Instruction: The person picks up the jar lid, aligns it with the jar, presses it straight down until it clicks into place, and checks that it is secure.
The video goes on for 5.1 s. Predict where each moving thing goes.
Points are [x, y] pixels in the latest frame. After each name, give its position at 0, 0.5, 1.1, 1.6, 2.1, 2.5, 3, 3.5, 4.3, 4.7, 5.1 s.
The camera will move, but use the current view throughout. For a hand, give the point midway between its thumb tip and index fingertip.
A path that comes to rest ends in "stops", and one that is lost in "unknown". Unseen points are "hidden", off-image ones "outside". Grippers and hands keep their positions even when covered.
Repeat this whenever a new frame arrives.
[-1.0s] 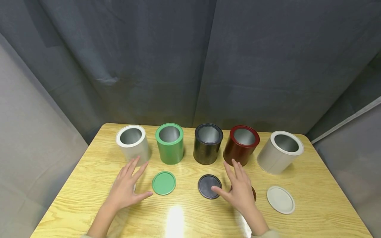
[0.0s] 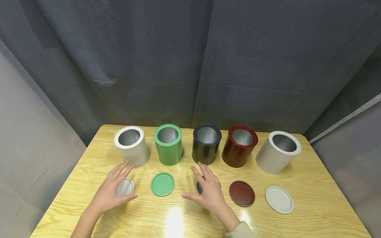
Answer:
left hand: [142, 178] [136, 178] [129, 179] [124, 180] [121, 179] [121, 184] [121, 186] [124, 190] stops
right hand: [193, 178] [181, 179] [169, 181] [159, 182] [148, 183] [143, 183] [141, 185] [140, 187] stops

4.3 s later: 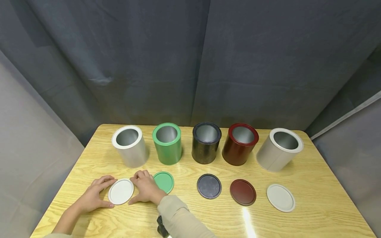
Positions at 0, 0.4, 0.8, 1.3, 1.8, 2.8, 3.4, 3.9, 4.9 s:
white jar lid: [121, 191] [122, 191] [123, 189] [123, 188] [123, 185] [124, 180] [122, 178] [122, 174] [123, 168]
left hand: [124, 190] [125, 189] [125, 190] [126, 187] [126, 184] [124, 178] [123, 176] [123, 174] [123, 168]
right hand: [137, 188] [136, 187] [136, 187] [137, 185] [138, 182] [138, 177] [137, 175] [137, 173] [139, 166]

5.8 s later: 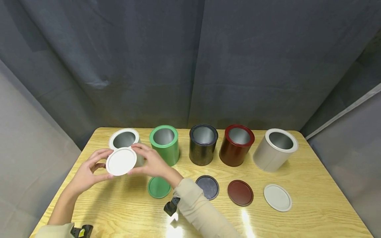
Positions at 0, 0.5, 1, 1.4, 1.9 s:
white jar lid: [121, 161] [121, 155] [120, 150] [121, 148] [121, 144]
left hand: [121, 162] [121, 157] [120, 152] [120, 149] [122, 145]
right hand: [137, 159] [137, 154] [136, 148] [136, 146] [136, 142]

